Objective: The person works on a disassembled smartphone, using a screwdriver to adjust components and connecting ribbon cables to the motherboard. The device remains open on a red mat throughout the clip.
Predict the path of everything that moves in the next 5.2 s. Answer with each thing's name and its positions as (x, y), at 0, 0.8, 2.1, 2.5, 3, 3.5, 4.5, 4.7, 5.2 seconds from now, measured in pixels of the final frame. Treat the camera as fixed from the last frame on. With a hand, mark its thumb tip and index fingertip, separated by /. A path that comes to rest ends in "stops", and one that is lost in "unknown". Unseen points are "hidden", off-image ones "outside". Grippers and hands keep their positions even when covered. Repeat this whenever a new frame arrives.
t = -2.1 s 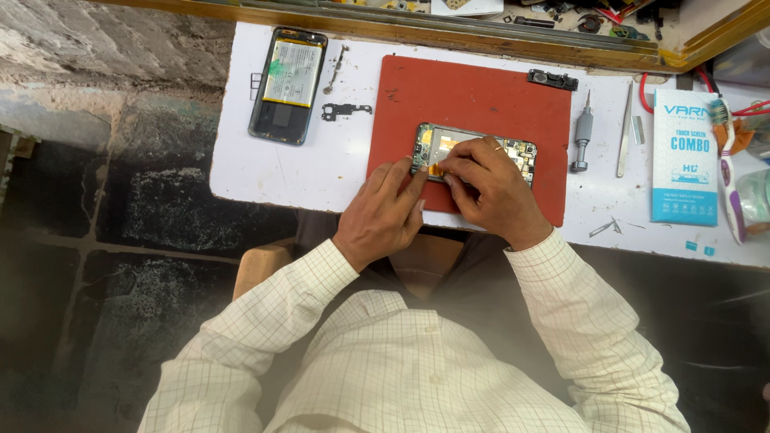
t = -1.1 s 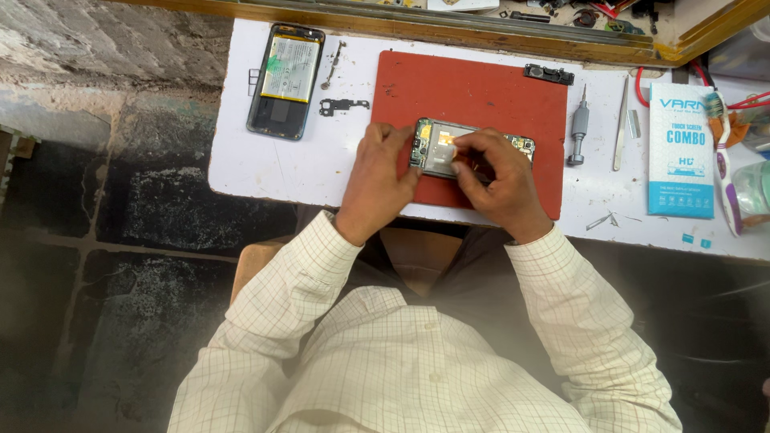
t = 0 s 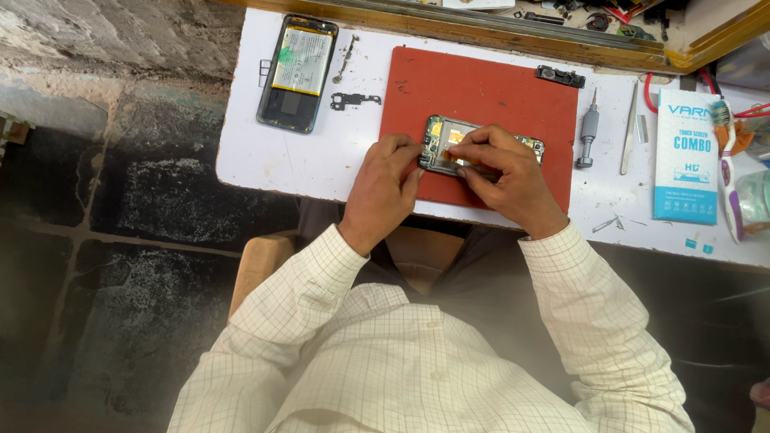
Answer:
orange ribbon cable: (452, 156) (519, 142) hidden hidden hidden (460, 168) (455, 170) (452, 172) (448, 173)
left hand: (419, 172)/(420, 148) (420, 170)/(417, 148) (412, 149)/(415, 137) (429, 189)/(428, 165) (431, 189)/(434, 166) (426, 192)/(439, 166) (418, 187)/(429, 163) stops
right hand: (464, 172)/(453, 151) (505, 147)/(487, 138) (460, 168)/(460, 160) (461, 169)/(455, 158) (470, 167)/(463, 163) (471, 172)/(467, 164) (461, 176)/(462, 164) (458, 176)/(456, 167) (455, 179)/(455, 170)

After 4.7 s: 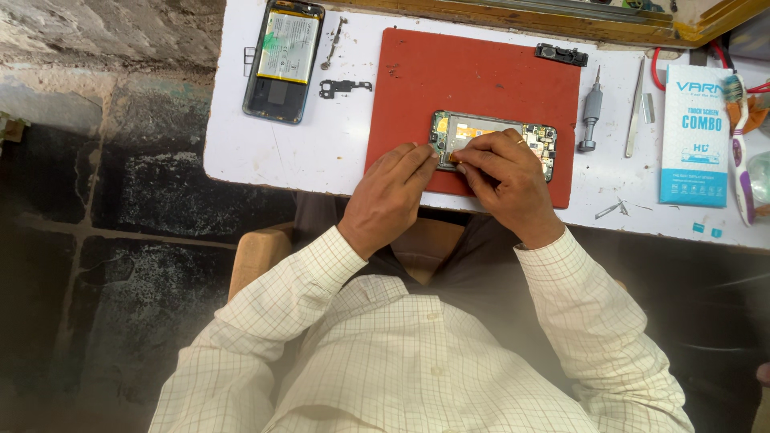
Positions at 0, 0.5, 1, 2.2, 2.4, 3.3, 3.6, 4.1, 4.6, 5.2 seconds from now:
orange ribbon cable: (454, 160) (450, 160) (449, 160) (452, 158) (452, 160) (473, 145) (480, 140) (456, 154) (450, 160) (448, 161)
right hand: (460, 163)/(458, 154) (457, 167)/(457, 158) (459, 167)/(456, 158) (461, 164)/(459, 156) (462, 166)/(458, 159) (467, 159)/(465, 153) (490, 143)/(487, 137) (466, 160)/(464, 152) (457, 166)/(455, 157) (459, 166)/(454, 159)

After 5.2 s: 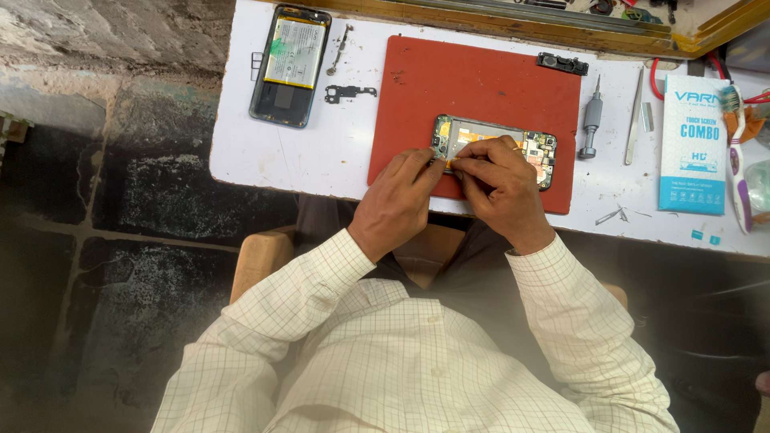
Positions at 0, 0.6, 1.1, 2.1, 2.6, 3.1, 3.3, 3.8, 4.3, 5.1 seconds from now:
left hand: (424, 184)/(438, 160) (426, 181)/(439, 163) (425, 192)/(435, 157) (432, 190)/(438, 163) (422, 180)/(435, 152) (458, 188)/(441, 148) (469, 173)/(450, 170) (447, 158)/(441, 167) (438, 151)/(439, 149) (425, 178)/(438, 147)
right hand: (459, 170)/(455, 163) (460, 172)/(454, 162) (459, 169)/(456, 161) (462, 174)/(459, 160) (467, 167)/(462, 154) (462, 173)/(457, 138) (465, 173)/(454, 134) (461, 170)/(463, 158) stops

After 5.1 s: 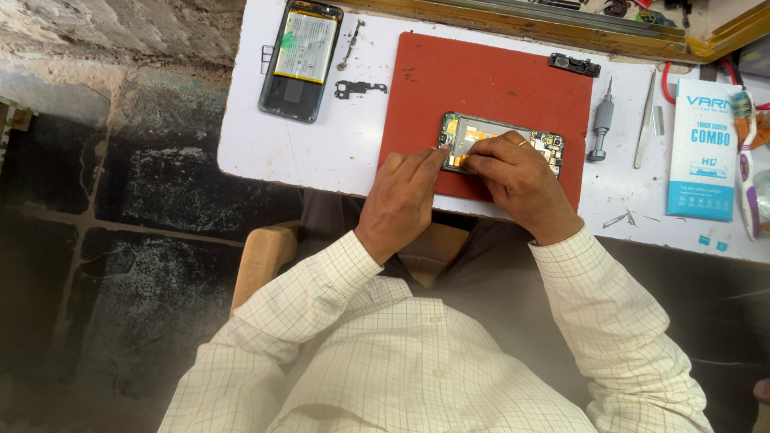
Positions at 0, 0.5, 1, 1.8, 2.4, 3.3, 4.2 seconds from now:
right hand: (477, 166)/(468, 161) (469, 167)/(467, 155) (475, 168)/(463, 161) (482, 166)/(465, 160) (481, 167)/(465, 161) (475, 166)/(462, 160) (467, 182)/(482, 107)

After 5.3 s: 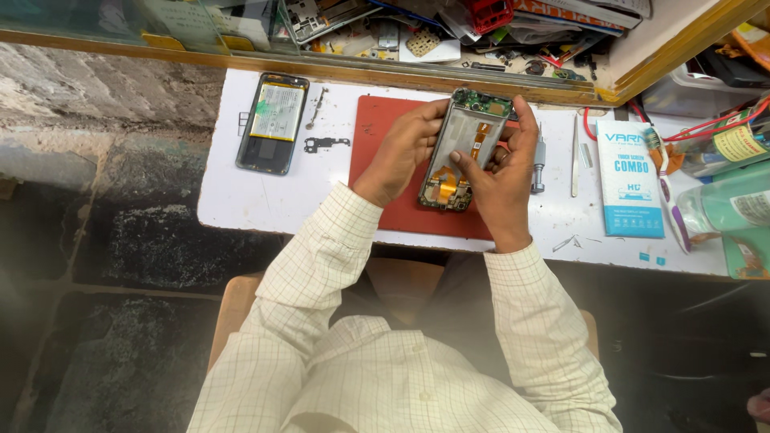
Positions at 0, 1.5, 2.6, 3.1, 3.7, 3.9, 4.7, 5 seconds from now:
open smartphone chassis: (464, 150) (463, 158) (457, 156) (457, 157) stops
orange ribbon cable: (446, 188) (443, 172) (442, 167) (448, 148) (447, 171) (447, 173) (446, 177) (441, 165)
left hand: (433, 122)/(455, 101) (461, 132)/(462, 121) (452, 138)/(455, 131) (444, 145)/(431, 113) (447, 138)/(448, 111) (449, 140)/(451, 117) (449, 136)/(453, 131) (442, 128)/(444, 124)
right hand: (451, 155)/(518, 99) (463, 117)/(480, 102) (476, 122)/(495, 114) (457, 137)/(458, 138) (454, 137)/(464, 139) (459, 138)/(483, 153) (457, 150)/(481, 159) (469, 139)/(500, 111)

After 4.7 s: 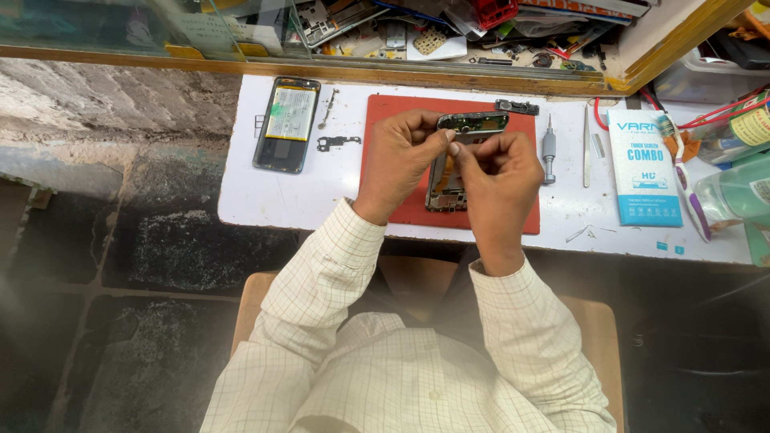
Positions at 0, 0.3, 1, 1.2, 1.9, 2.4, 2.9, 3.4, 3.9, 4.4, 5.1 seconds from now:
orange ribbon cable: (446, 172) (442, 160) (442, 169) (486, 185) (474, 169) (468, 176) (474, 178) (470, 184) stops
left hand: (449, 132)/(452, 127) (441, 124)/(444, 121) (412, 156)/(413, 151) (404, 160)/(415, 163) (404, 178)/(402, 164) (402, 178)/(403, 162) (468, 183)/(457, 163) (456, 182)/(452, 181) stops
right hand: (457, 145)/(480, 153) (469, 134)/(498, 105) (434, 185)/(457, 129) (444, 190)/(455, 129) (451, 175)/(460, 160) (531, 162)/(530, 154) (500, 186)/(492, 182) (497, 186)/(487, 183) (498, 181)/(490, 184) (490, 191)/(493, 183) (494, 196)/(497, 197)

